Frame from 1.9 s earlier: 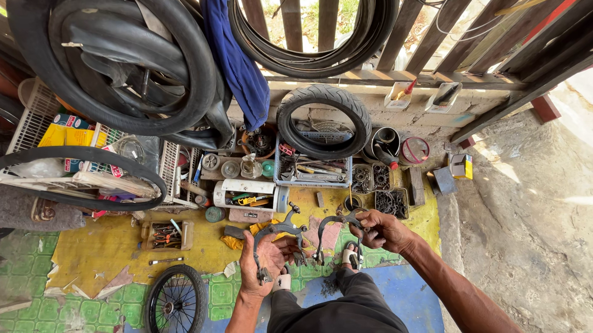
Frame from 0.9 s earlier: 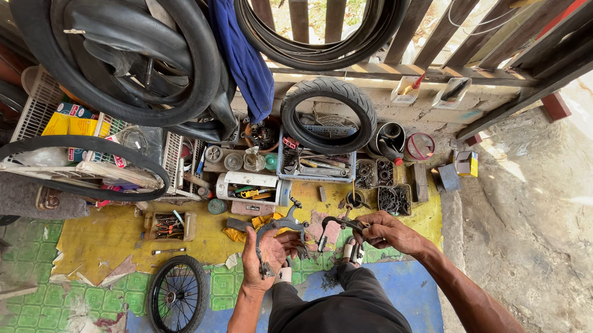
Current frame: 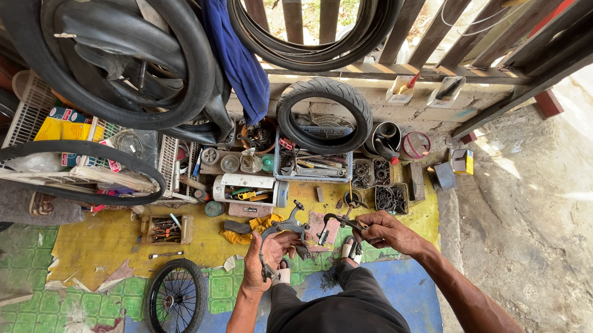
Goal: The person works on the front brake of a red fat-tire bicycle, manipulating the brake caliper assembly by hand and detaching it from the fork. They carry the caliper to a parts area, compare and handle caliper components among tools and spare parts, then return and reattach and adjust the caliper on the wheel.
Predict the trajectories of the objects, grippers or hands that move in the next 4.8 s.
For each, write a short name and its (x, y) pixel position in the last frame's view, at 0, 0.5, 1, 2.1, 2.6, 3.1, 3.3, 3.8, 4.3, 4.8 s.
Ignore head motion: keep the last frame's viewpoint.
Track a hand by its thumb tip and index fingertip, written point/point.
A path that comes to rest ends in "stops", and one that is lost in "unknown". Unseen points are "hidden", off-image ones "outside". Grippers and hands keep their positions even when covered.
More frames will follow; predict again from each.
grey metal brake caliper: (281, 228) (285, 221) (291, 211) (303, 208) (311, 203) (334, 201) (345, 203) (348, 209) (321, 206) (288, 222)
black brake caliper: (344, 222) (350, 220) (383, 235) (400, 272) (403, 269) (410, 285) (414, 290) (412, 282) (396, 242) (358, 222)
left hand: (253, 232)/(293, 229) (258, 219)/(294, 220) (266, 205)/(301, 214) (285, 196)/(313, 215) (292, 186)/(316, 207) (327, 175)/(343, 209) (339, 178)/(352, 212) (336, 186)/(351, 215) (301, 195)/(328, 213) (262, 221)/(300, 223)
right hand: (365, 234)/(360, 241) (361, 235)/(363, 240) (380, 245)/(385, 245) (407, 286)/(401, 283) (409, 283)/(400, 279) (413, 303)/(404, 297) (415, 306)/(406, 302) (415, 302)/(404, 293) (409, 261)/(391, 258) (382, 235)/(367, 239)

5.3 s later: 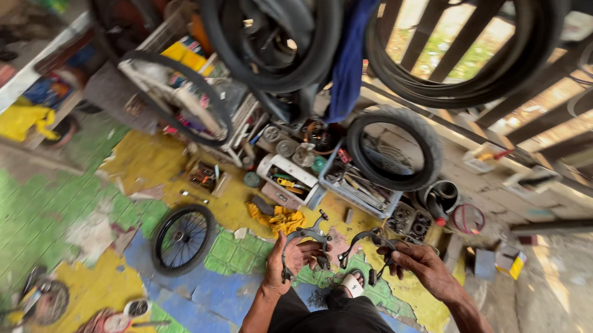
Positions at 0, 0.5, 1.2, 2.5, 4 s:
grey metal brake caliper: (304, 235) (274, 245) (259, 244) (248, 244) (256, 233)
black brake caliper: (370, 239) (343, 232) (326, 229) (315, 224) (318, 224)
left hand: (279, 230)/(317, 234) (247, 242)/(290, 243) (232, 243)/(276, 240) (219, 246)/(263, 239) (227, 234)/(269, 228)
right hand: (393, 253)/(379, 254) (365, 243)/(353, 244) (346, 235)/(342, 247) (333, 231)/(329, 244) (340, 232)/(336, 238)

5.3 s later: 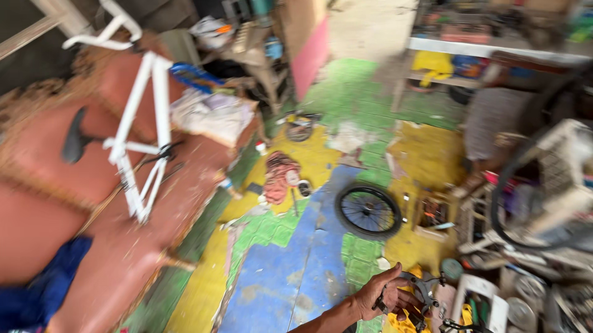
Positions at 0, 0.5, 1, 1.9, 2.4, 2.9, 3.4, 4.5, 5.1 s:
grey metal brake caliper: (414, 286) (371, 264) (383, 267) (432, 301) outside outside outside outside outside
left hand: (407, 250)/(435, 289) (356, 237)/(393, 260) (369, 238)/(404, 266) (426, 270)/(436, 315) outside outside outside outside outside

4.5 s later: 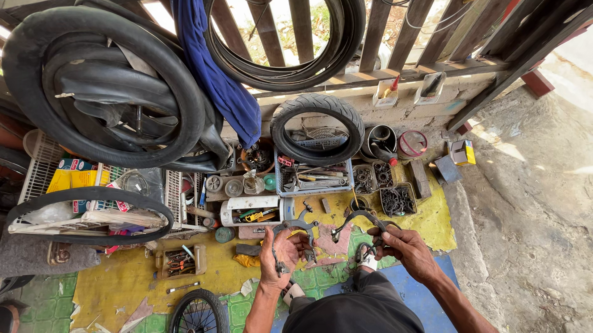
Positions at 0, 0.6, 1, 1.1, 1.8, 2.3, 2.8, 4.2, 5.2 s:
grey metal brake caliper: (294, 227) (296, 227) (295, 226) (296, 226) (291, 224) (288, 224) (293, 227) (295, 264) outside
black brake caliper: (365, 218) (366, 216) (371, 215) (373, 215) (369, 218) (358, 225) (357, 231) (326, 253) outside
left hand: (264, 227)/(306, 231) (265, 228)/(311, 232) (263, 227)/(310, 229) (263, 228)/(309, 227) (262, 225)/(304, 222) (260, 227)/(300, 221) (264, 226)/(302, 221) (267, 263)/(305, 248) outside
right hand: (382, 232)/(368, 232) (384, 231)/(370, 231) (389, 227)/(372, 231) (391, 226)/(374, 230) (388, 231)/(373, 231) (376, 237)/(373, 241) (373, 241)/(366, 234) (312, 243)/(316, 254) (157, 326)/(168, 324)

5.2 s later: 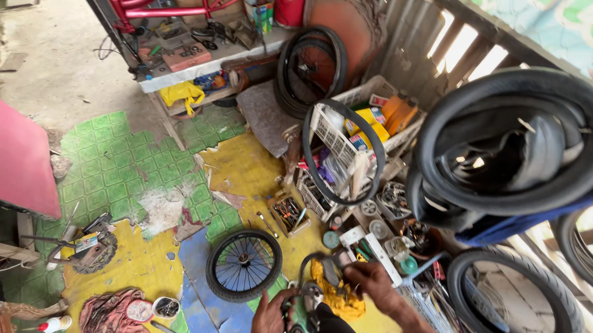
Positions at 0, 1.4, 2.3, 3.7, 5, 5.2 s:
grey metal brake caliper: (301, 299) (247, 206) (134, 237) (68, 145) (138, 73) (157, 74)
black brake caliper: (323, 265) (369, 101) hidden hidden hidden hidden
left hand: (263, 271)/(308, 276) (181, 209)/(244, 186) (80, 241)/(141, 214) (47, 138)/(63, 143) (145, 64)/(151, 66) (164, 65)/(170, 67)
right hand: (340, 264)/(334, 267) (360, 80)/(361, 88) (169, 221)/(166, 214) (86, 142)/(83, 133) (189, 110)/(200, 110) (221, 116)/(232, 120)

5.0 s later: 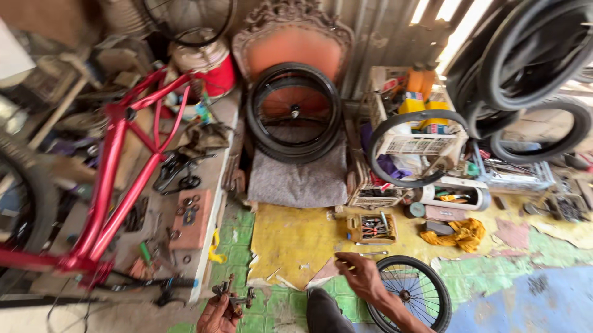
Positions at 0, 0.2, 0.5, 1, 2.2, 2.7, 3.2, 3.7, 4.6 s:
grey metal brake caliper: (234, 298) (247, 272) (260, 223) (268, 200) (285, 170) (274, 191) (228, 258) (186, 323) (156, 293)
left hand: (227, 281)/(230, 274) (241, 256)/(243, 252) (258, 210)/(260, 208) (261, 194)/(262, 193) (278, 164)/(278, 165) (270, 189)/(271, 190) (231, 257)/(234, 257) (180, 321)/(186, 319) (144, 296)/(151, 295)
right hand: (333, 260)/(331, 247) (360, 229)/(359, 221) (391, 131)/(392, 135) (381, 105)/(386, 100) (388, 95)/(389, 91) (371, 92)/(373, 90) (228, 228)/(243, 241) (179, 300)/(191, 304) (148, 279)/(150, 287)

